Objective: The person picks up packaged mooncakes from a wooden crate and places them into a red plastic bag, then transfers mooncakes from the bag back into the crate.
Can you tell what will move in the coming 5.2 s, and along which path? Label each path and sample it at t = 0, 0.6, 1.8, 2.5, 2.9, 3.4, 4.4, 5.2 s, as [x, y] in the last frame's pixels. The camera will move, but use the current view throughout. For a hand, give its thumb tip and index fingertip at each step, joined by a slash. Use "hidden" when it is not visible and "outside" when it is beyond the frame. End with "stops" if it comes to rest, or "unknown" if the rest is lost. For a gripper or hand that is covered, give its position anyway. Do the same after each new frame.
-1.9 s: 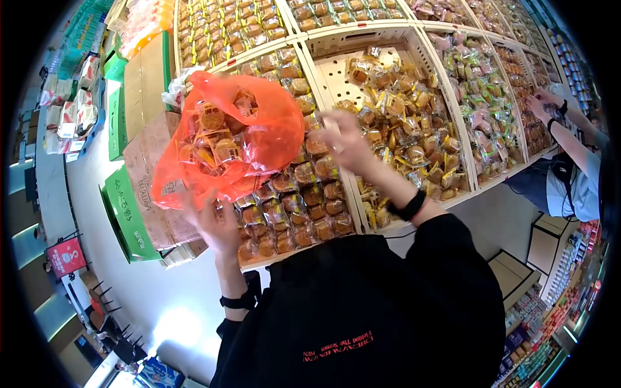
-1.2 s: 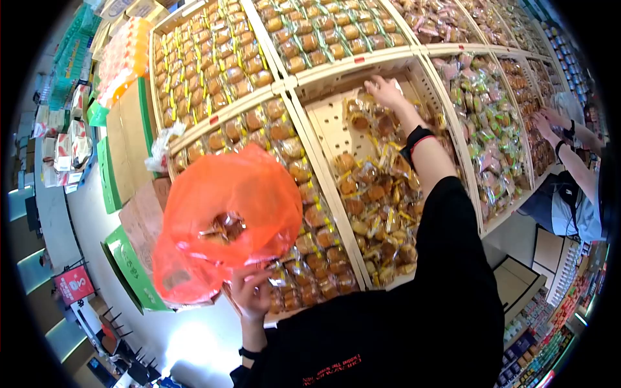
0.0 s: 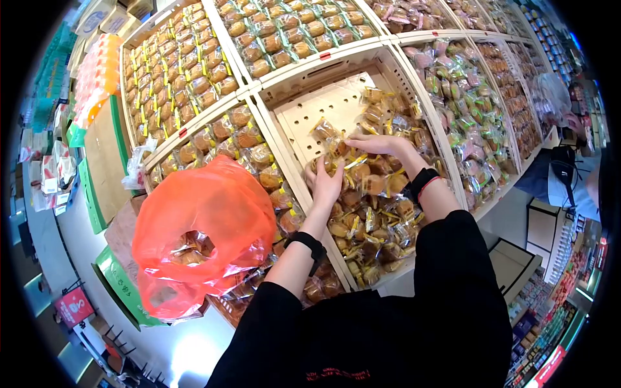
red plastic bag: [202, 235] [202, 235] [202, 235] [202, 235] [202, 235] [196, 233] [190, 255] [202, 238]
bunch of wrapped mooncakes: [349, 167] [359, 187] [150, 318] [165, 259] [165, 266] [170, 263] hidden hidden
left hand: [344, 163]/[321, 154] [350, 168]/[334, 166] [129, 317]/[127, 279] [157, 246]/[142, 237] [133, 259]/[137, 232] [161, 291]/[145, 273] [178, 342]/[177, 341] [204, 319]/[204, 314]
right hand: [346, 141]/[351, 136] [377, 173]/[368, 162] [158, 335]/[127, 316] [171, 276]/[146, 249] [180, 277]/[144, 255] [175, 269]/[150, 243] [176, 275]/[166, 256] [369, 102]/[370, 86]

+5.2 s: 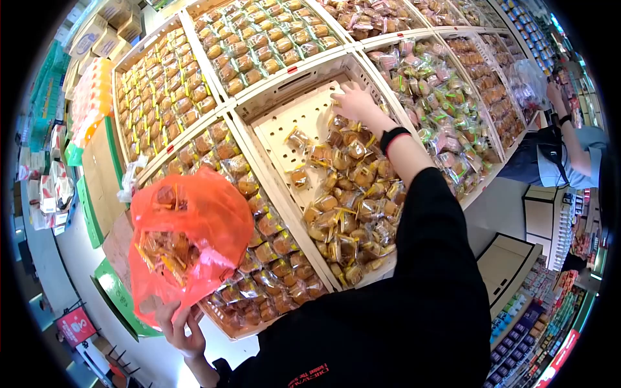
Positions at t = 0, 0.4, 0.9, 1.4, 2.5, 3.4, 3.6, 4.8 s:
bunch of wrapped mooncakes: hidden hidden hidden [326, 194] [329, 171] [314, 190] [188, 308] [136, 284]
left hand: [187, 313]/[185, 306] [193, 318]/[191, 308] [223, 363]/[218, 357] [290, 281]/[277, 253] [309, 165]/[298, 164] [324, 226]/[272, 186] [232, 327]/[144, 296] [168, 249]/[144, 246]
right hand: [335, 107]/[336, 93] [347, 119]/[361, 107] [348, 140]/[361, 138] [322, 170]/[335, 157] [343, 146]/[345, 153] [379, 167]/[356, 141] [282, 273]/[263, 199] [134, 251]/[125, 234]

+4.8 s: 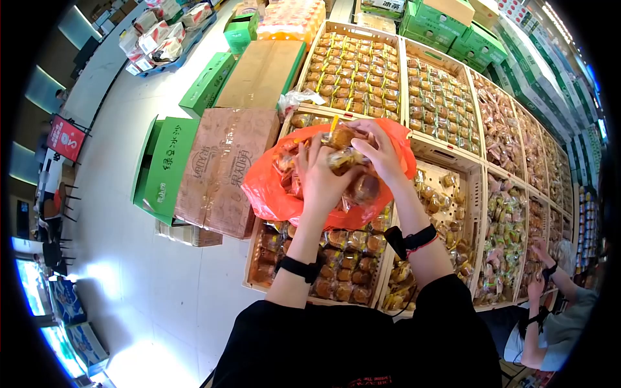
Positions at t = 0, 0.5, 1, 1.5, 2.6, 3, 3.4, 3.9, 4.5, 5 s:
bunch of wrapped mooncakes: [343, 157] [359, 168] [355, 169] hidden hidden hidden hidden hidden hidden hidden
bunch of wrapped mooncakes: hidden hidden hidden hidden hidden [417, 220] [423, 225] [431, 230] [485, 208] [324, 161]
left hand: [356, 167]/[335, 146] [356, 142]/[339, 127] [325, 140]/[316, 143] [322, 135]/[327, 122] [376, 196]/[385, 176] [434, 231]/[445, 216] [421, 217]/[408, 201] [438, 224]/[423, 216] [481, 230]/[485, 192] [316, 167]/[301, 147]
right hand: [352, 140]/[351, 125] [370, 146]/[374, 130] [375, 195]/[376, 169] [378, 186]/[372, 174] [414, 179]/[423, 170] [421, 208]/[422, 208] [427, 210]/[422, 217] [434, 220]/[427, 220] [497, 216]/[503, 192] [319, 162]/[325, 142]

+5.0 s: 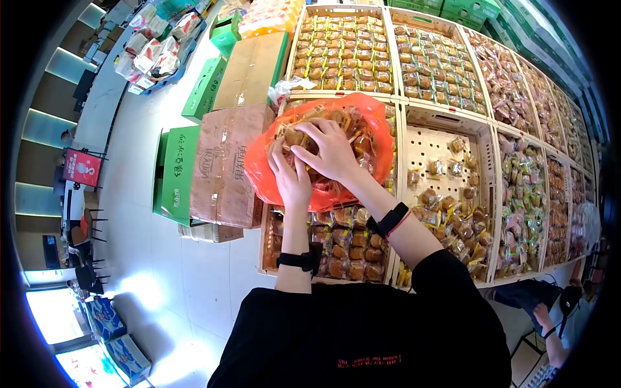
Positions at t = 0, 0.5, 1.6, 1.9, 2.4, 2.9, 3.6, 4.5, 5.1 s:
red plastic bag: [320, 152] [320, 152] [332, 153] [334, 152] [341, 150] [331, 145] [322, 150] [326, 149] [329, 152]
bunch of wrapped mooncakes: [299, 144] [334, 144] hidden hidden hidden hidden hidden hidden hidden
small handful of wrapped mooncakes: hidden hidden [435, 164] [420, 176] [417, 176] [461, 161] [285, 153] hidden hidden
left hand: [299, 151]/[282, 135] [307, 144]/[285, 124] [293, 143]/[279, 131] [293, 147]/[281, 131] [300, 152]/[288, 132] [279, 163]/[258, 151] [250, 160]/[256, 155] [354, 178]/[353, 149] [359, 181]/[365, 154]
right hand: [298, 145]/[301, 125] [359, 161]/[360, 138] [428, 157]/[440, 150] [406, 182]/[418, 161] [414, 185]/[415, 167] [453, 163]/[466, 148] [295, 179]/[274, 159] [375, 143]/[378, 134] [457, 154]/[462, 146]

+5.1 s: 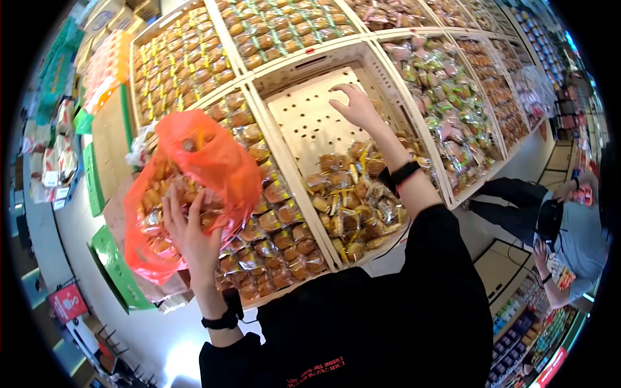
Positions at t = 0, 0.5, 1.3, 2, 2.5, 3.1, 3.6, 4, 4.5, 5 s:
bunch of wrapped mooncakes: hidden hidden [355, 168] [351, 160] [351, 159] [361, 160] [308, 168] [154, 203] [150, 198] [173, 177]
wrapped mooncake: [365, 116] [362, 125] [351, 124] [351, 124] [351, 124] [351, 124] hidden hidden hidden hidden
left hand: [218, 217]/[202, 191] [219, 216]/[203, 192] [338, 186]/[328, 151] [343, 154]/[325, 151] [349, 174]/[324, 157] [367, 182]/[338, 153] [310, 239]/[234, 201] [170, 238]/[126, 219] [146, 223]/[113, 206] [172, 185]/[141, 174]
right hand: [330, 101]/[334, 86] [356, 135]/[371, 119] [353, 136]/[360, 133] [348, 139]/[349, 135] [346, 147]/[348, 137] [368, 171]/[376, 132] [328, 221]/[342, 131] [154, 236]/[128, 184] [165, 228]/[144, 176] [180, 220]/[181, 167]

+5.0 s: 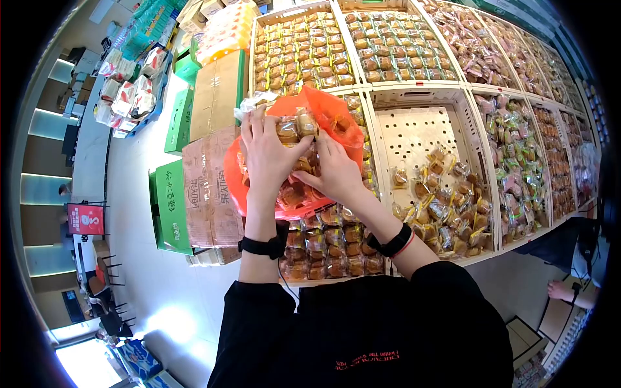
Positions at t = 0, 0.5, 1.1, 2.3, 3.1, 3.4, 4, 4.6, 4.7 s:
wrapped mooncake with yellow edge: hidden hidden hidden hidden hidden [234, 96] [260, 163] [269, 178] [269, 178]
wrapped mooncake: [400, 178] [400, 178] [400, 178] [400, 178] [400, 178] [402, 175] [410, 153] [307, 179] [307, 181]
left hand: [307, 137]/[280, 117] [322, 149]/[300, 121] [329, 153]/[308, 120] [237, 108]/[234, 91] [274, 120]/[280, 112] [242, 106]/[234, 89] [261, 178]/[257, 150] [284, 227]/[285, 221] [286, 226]/[286, 221]
right hand: [297, 169]/[319, 127] [329, 169]/[341, 131] [349, 126]/[350, 113] [415, 167]/[414, 159] [413, 182]/[414, 172] [405, 176]/[410, 164] [401, 158]/[413, 144] [304, 215]/[299, 208] [308, 222]/[304, 214]

